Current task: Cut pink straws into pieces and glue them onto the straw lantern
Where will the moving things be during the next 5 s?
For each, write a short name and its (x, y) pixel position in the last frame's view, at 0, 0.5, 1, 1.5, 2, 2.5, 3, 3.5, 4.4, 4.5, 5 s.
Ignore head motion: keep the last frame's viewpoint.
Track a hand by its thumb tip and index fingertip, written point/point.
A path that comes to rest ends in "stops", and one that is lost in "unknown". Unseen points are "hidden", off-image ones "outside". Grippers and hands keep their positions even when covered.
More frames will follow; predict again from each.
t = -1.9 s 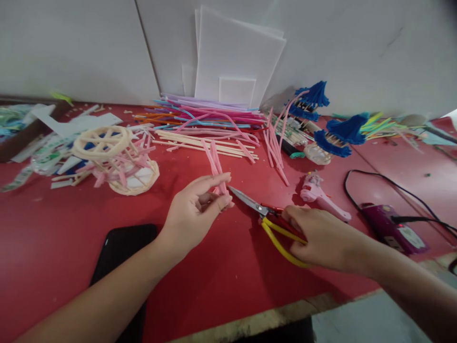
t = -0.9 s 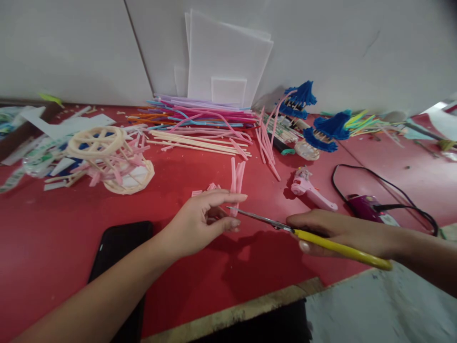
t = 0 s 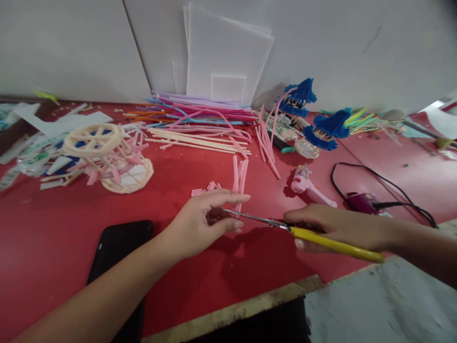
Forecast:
scissors with yellow and red handles: (294, 230) (294, 231) (292, 220) (263, 207) (263, 226) stops
bunch of pink straws: (239, 185) (242, 186) (230, 172) (208, 166) (207, 155) (205, 157) (207, 159) (208, 158) (216, 169) (218, 170) (235, 182)
left hand: (242, 223)/(251, 199) (242, 224)/(252, 200) (239, 212)/(242, 186) (224, 190)/(217, 166) (220, 187)/(215, 162) (219, 187)/(211, 162) (220, 191)/(213, 167) (221, 187)/(213, 166) (212, 176)/(222, 176) (212, 176)/(222, 177) (221, 187)/(230, 196)
right hand: (285, 246)/(302, 243) (280, 247)/(302, 242) (275, 231)/(303, 227) (267, 218)/(272, 214) (216, 199)/(210, 184) (216, 196)/(209, 185) (223, 190)/(217, 191) (228, 188)/(220, 183) (232, 210)/(233, 221) (230, 219)/(236, 229) (229, 189)/(217, 191)

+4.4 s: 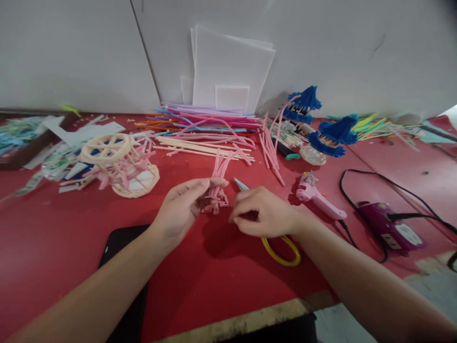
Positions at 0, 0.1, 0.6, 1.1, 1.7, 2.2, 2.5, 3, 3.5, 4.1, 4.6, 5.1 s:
bunch of pink straws: (218, 174) (220, 176) (237, 187) (240, 188) (210, 178) (206, 183) (208, 181) (209, 176) (206, 181) (210, 178) (209, 181) (203, 177)
short pink straw piece: hidden hidden (240, 229) (240, 229) (240, 229) (240, 229) (240, 229) (240, 229) (240, 229) (240, 229) (240, 229) (236, 213)
left hand: (214, 181)/(224, 182) (214, 182)/(224, 183) (222, 193)/(231, 201) (228, 194)/(223, 195) (229, 196)/(221, 194) (228, 194)/(221, 191) (223, 189)/(217, 179) (227, 195)/(215, 191) (233, 196)/(223, 197) (229, 194)/(219, 193) (230, 193)/(219, 196) (225, 190)/(216, 196)
right hand: (235, 216)/(235, 227) (232, 225)/(238, 235) (231, 195)/(219, 197) (229, 190)/(228, 200) (228, 193)/(227, 206) (229, 200)/(229, 209) (227, 203)/(221, 203) (224, 204)/(225, 206) (226, 202)/(231, 209) (230, 200)/(233, 203) (232, 201)/(230, 205) (238, 232)/(248, 229)

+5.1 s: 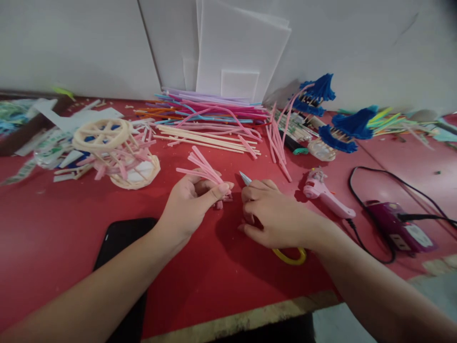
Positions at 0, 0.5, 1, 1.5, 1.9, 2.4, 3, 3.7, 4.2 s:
bunch of pink straws: (207, 171) (213, 174) (219, 177) (218, 175) (219, 175) (220, 174) (222, 178) (212, 175) (210, 172)
short pink straw piece: (243, 210) (240, 192) hidden hidden hidden hidden hidden hidden hidden
left hand: (231, 185)/(221, 190) (236, 191)/(226, 187) (240, 199)/(233, 187) (238, 193)/(222, 185) (241, 196)/(225, 191) (242, 199)/(222, 188) (240, 199)/(223, 191) (241, 195)/(230, 197) (237, 189)/(229, 182)
right hand: (242, 228)/(251, 225) (242, 193)/(243, 197) (236, 198)/(248, 197) (239, 203)/(231, 199) (244, 204)/(235, 205) (237, 203)/(240, 195) (256, 177)/(259, 196) (234, 196)/(234, 203) (233, 197)/(235, 205)

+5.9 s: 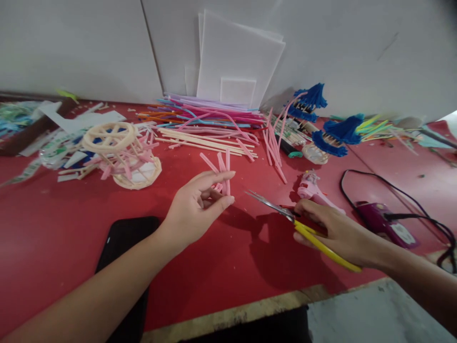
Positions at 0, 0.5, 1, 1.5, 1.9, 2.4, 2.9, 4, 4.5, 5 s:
scissors with yellow and red handles: (297, 222) (303, 234) (309, 235) (310, 234) (307, 236) (301, 233) (272, 201) (256, 174) stops
bunch of pink straws: (222, 171) (240, 188) (245, 193) (246, 194) (246, 193) (240, 186) (217, 170) (244, 181) (245, 182) (242, 196)
left hand: (235, 198)/(235, 176) (244, 218)/(251, 193) (249, 227)/(259, 198) (251, 229)/(260, 202) (249, 229)/(259, 203) (245, 220)/(251, 193) (227, 193)/(225, 170) (231, 196)/(230, 188) (233, 194)/(231, 187) (243, 202)/(231, 198)
right hand: (291, 232)/(298, 223) (297, 252)/(310, 241) (310, 256)/(315, 244) (306, 255)/(317, 242) (295, 252)/(324, 244) (290, 241)/(320, 239) (275, 216)/(279, 210) (244, 178)/(241, 181) (239, 178)/(246, 192) (235, 192)/(245, 201)

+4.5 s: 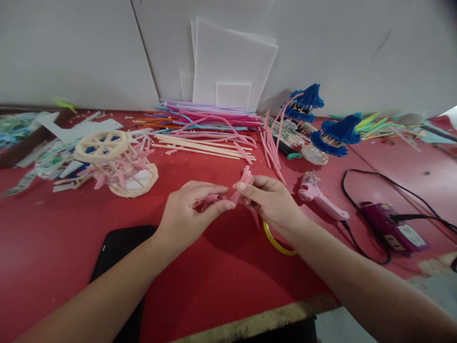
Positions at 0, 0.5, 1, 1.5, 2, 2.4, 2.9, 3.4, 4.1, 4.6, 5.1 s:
bunch of pink straws: (241, 187) (239, 202) (240, 202) (238, 202) (240, 202) (234, 205) (214, 184) (214, 186) (210, 188) stops
left hand: (230, 200)/(228, 192) (239, 209)/(227, 205) (238, 208)/(230, 200) (238, 217)/(229, 199) (236, 211)/(234, 196) (242, 219)/(232, 207) (228, 197)/(225, 196) (232, 195)/(228, 195) (226, 188)/(221, 193) (221, 183)/(219, 190) (223, 184)/(222, 191)
right hand: (235, 184)/(243, 197) (229, 200)/(242, 208) (231, 194)/(242, 205) (228, 197)/(241, 209) (233, 194)/(245, 206) (227, 202)/(238, 211) (227, 200)/(223, 214) (229, 204)/(230, 215) (226, 193)/(233, 209) (227, 206)/(219, 200) (227, 205)/(221, 204)

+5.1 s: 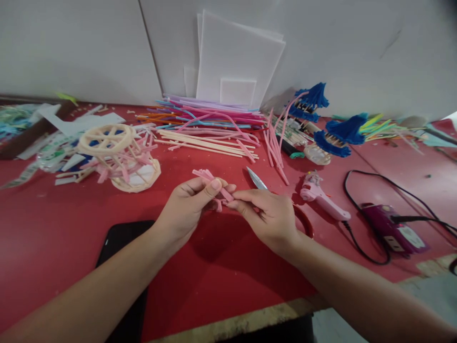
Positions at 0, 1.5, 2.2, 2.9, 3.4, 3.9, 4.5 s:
bunch of pink straws: (214, 185) (193, 166) (218, 179) (210, 176) (218, 179) stops
left hand: (228, 180)/(226, 188) (218, 175)/(202, 175) (234, 193)/(227, 177) (230, 185)/(224, 174) (235, 194)/(231, 182) (234, 195)/(233, 175) (234, 195)/(232, 181)
right hand: (230, 202)/(224, 201) (233, 196)/(231, 198) (240, 190)/(241, 195) (229, 202)/(231, 201) (230, 200)/(238, 205) (230, 201)/(227, 210) (233, 197)/(232, 205)

